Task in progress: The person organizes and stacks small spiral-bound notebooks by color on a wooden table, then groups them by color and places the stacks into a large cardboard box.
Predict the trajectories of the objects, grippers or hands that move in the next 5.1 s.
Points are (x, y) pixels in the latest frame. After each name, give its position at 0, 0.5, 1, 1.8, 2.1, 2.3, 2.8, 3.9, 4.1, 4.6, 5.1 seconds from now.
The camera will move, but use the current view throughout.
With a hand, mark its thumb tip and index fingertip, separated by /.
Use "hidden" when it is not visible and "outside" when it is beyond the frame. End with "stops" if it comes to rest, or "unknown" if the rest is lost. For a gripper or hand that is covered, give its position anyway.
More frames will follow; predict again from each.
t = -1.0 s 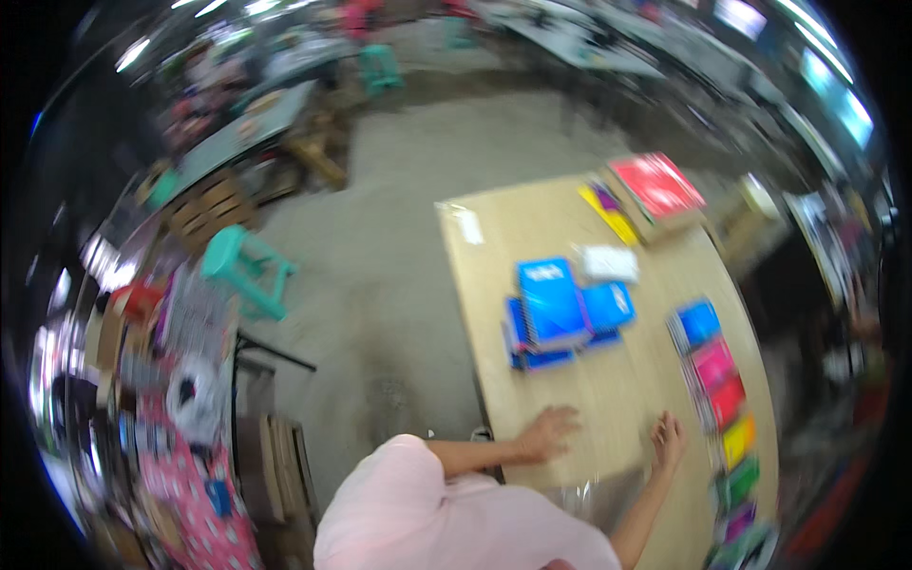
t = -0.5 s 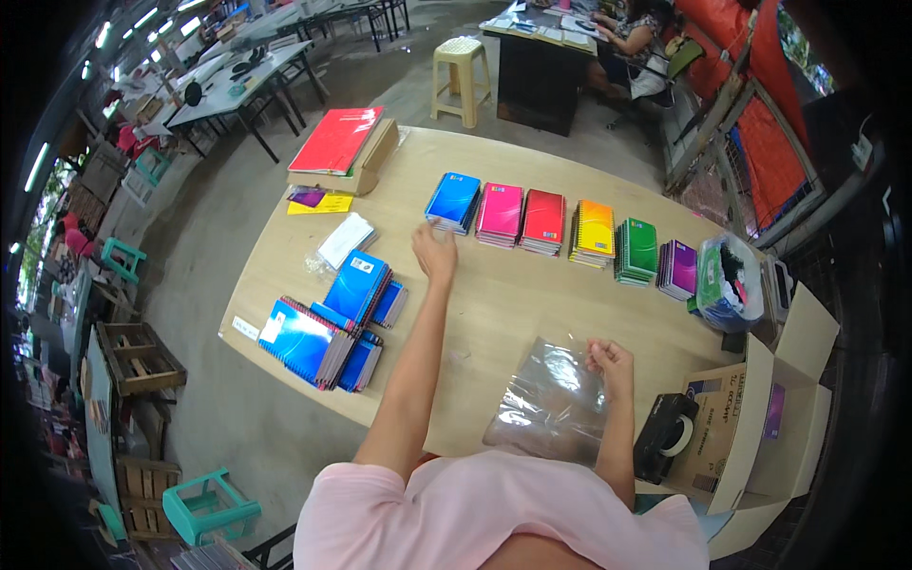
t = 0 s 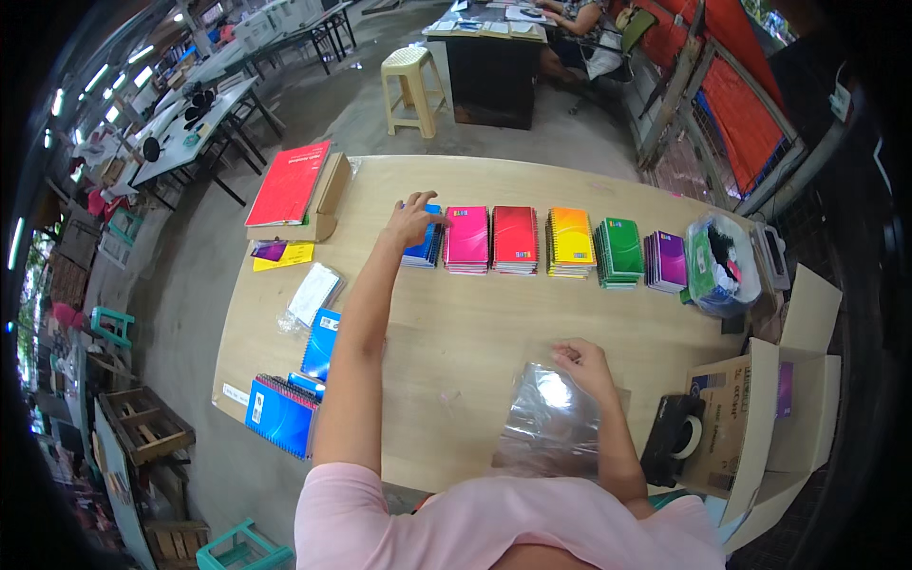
blue spiral notebook: (423, 232) (416, 229) (448, 269) (435, 341) (435, 350) (480, 370) hidden hidden hidden hidden hidden
red spiral notebook: (514, 234) (514, 234) (513, 230) (460, 328) (459, 339) (487, 374) hidden hidden hidden hidden hidden
pink spiral notebook: (466, 235) (466, 235) (466, 235) (469, 231) (458, 287) (505, 372) (498, 347) (495, 332) (491, 325) (466, 316) hidden
green spiral notebook: (621, 247) (621, 247) (621, 247) (621, 247) (621, 247) (621, 247) (621, 247) (509, 365) (508, 358) (490, 346) (498, 398)
yellow spiral notebook: (571, 237) (571, 237) (571, 237) (571, 237) (571, 237) (571, 237) (571, 237) (571, 237) (571, 237) (570, 237) (478, 367)
left hand: (412, 231)/(437, 221) (414, 246)/(432, 228) (406, 253)/(417, 248) (440, 315)/(452, 308) (439, 324)/(456, 321) (481, 343)/(504, 343) (492, 345)/(500, 333) (502, 360)/(504, 343) (502, 354)/(502, 337) (482, 339)/(481, 323) (481, 370)/(477, 353)
right hand: (550, 357)/(551, 347) (515, 268)/(527, 262) (517, 248)/(514, 231) (481, 253)/(469, 237) (494, 277)/(483, 269) (511, 332)/(500, 335) (588, 254)/(593, 246) (605, 282)/(615, 267) (576, 267)/(583, 243) (580, 265)/(581, 245) (519, 275)/(517, 256)

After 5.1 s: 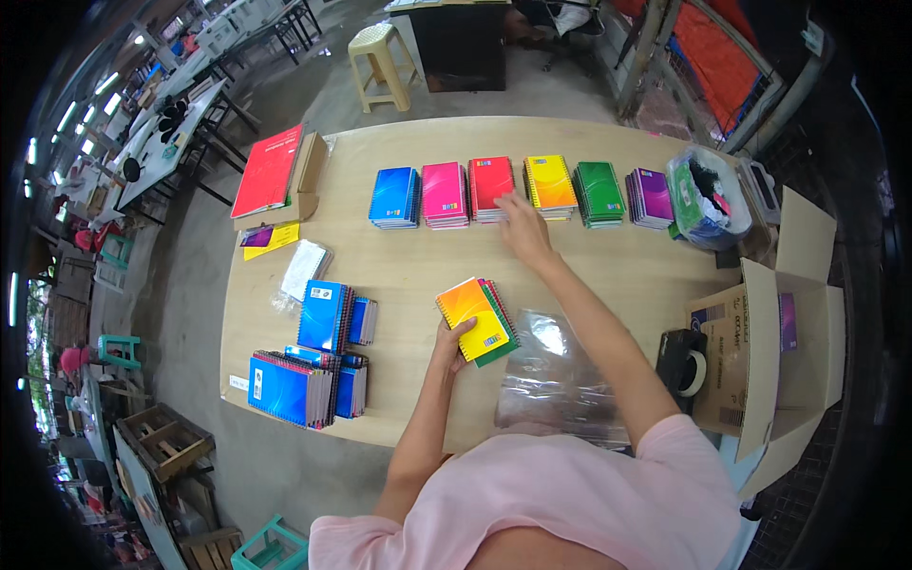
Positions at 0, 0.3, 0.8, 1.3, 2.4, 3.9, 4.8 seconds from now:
green spiral notebook: (499, 349) (487, 336) (487, 360) (470, 347) (465, 355) hidden hidden
yellow spiral notebook: (473, 318) (462, 303) (472, 360) (456, 349) (456, 359) hidden hidden
red spiral notebook: (492, 182) (500, 182) (456, 327) (440, 315) (458, 321) hidden hidden
pink spiral notebook: (443, 190) (443, 190) (443, 190) (440, 194) (432, 323) hidden hidden
blue spiral notebook: (393, 194) (393, 194) (393, 194) (393, 194) (394, 199) (524, 365) hidden
green spiral notebook: (598, 188) (598, 188) (598, 188) (598, 188) (598, 188) (510, 325) (480, 340)
purple spiral notebook: (654, 194) (654, 194) (654, 194) (654, 194) (654, 194) (654, 194) (510, 334)
left hand: (476, 320)/(472, 304) (460, 306)/(452, 290) (459, 325)/(461, 313) (444, 313)/(442, 304) (433, 327)/(437, 316) (507, 329)/(517, 319) (494, 344)/(506, 328)
right hand: (504, 221)/(500, 204) (508, 205)/(498, 189) (468, 272)/(466, 259) (449, 222)/(440, 208) (402, 212)/(395, 203) (581, 294)/(585, 273) (522, 405)/(514, 364)

